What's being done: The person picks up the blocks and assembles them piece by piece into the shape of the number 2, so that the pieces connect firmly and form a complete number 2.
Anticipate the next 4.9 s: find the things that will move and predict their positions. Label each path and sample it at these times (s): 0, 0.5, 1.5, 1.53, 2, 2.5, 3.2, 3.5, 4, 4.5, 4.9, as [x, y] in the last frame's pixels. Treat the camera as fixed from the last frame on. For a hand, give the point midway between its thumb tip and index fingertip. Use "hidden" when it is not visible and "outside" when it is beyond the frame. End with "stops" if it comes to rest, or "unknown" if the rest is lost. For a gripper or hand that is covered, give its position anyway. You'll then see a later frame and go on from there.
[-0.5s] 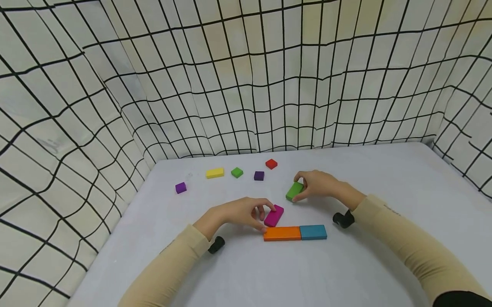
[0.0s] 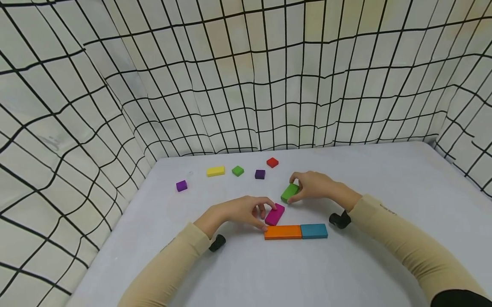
right hand: [279, 193] [277, 195] [277, 195] [277, 195] [277, 197] [276, 198] [275, 198] [276, 198] [280, 182] [276, 164] [269, 165]

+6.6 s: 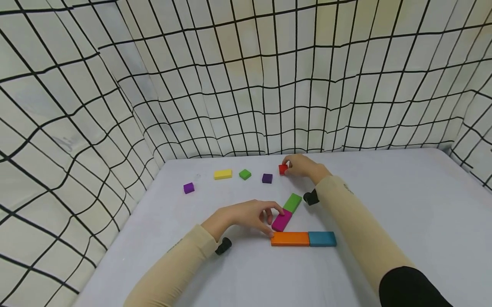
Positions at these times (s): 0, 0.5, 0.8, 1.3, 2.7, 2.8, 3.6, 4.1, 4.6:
small red block: [283, 170] [283, 172] [285, 173] [289, 173] [297, 187] stops
right hand: [274, 170] [275, 173] [276, 174] [280, 175] [289, 188] [289, 188] stops

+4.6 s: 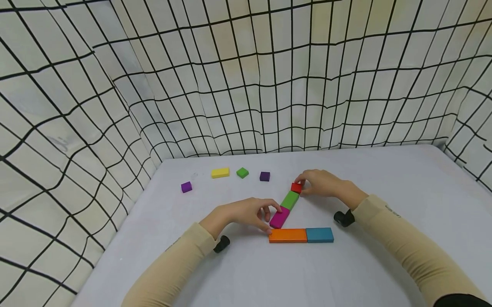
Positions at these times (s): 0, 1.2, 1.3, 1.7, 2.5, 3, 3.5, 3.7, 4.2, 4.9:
right hand: [289, 189] [288, 189] [288, 188] [293, 182] [278, 167] [266, 170] [258, 173] [257, 173] [258, 173] [262, 176]

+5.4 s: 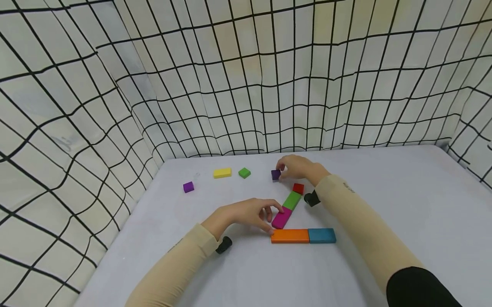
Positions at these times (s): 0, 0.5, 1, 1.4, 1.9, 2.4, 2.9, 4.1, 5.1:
small dark purple block: [276, 175] [285, 173] [291, 175] [296, 175] [299, 177] stops
right hand: [269, 175] [278, 175] [283, 177] [289, 177] [292, 178] [292, 180] [291, 179] [292, 180] [297, 178]

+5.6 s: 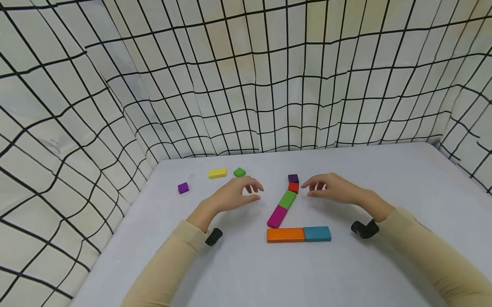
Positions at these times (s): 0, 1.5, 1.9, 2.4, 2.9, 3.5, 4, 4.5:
small green square block: [239, 172] [240, 172] [240, 173] [240, 172] [242, 171] [249, 168] [254, 165] [263, 165]
left hand: [251, 195] [229, 172] [229, 172] [229, 173] [231, 171] [238, 168] [243, 165] [252, 166]
right hand: [296, 192] [285, 218] stops

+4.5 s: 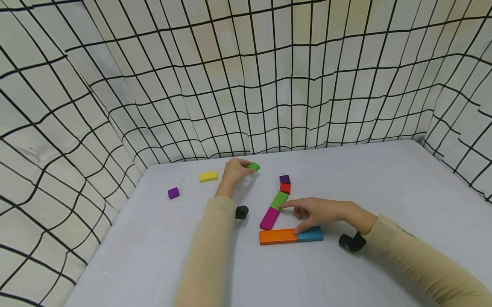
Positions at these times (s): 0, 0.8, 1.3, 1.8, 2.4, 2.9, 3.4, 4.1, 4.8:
small green square block: [254, 166] [271, 168] [275, 168] [280, 169] stops
left hand: [243, 168] [260, 168] [265, 168] stops

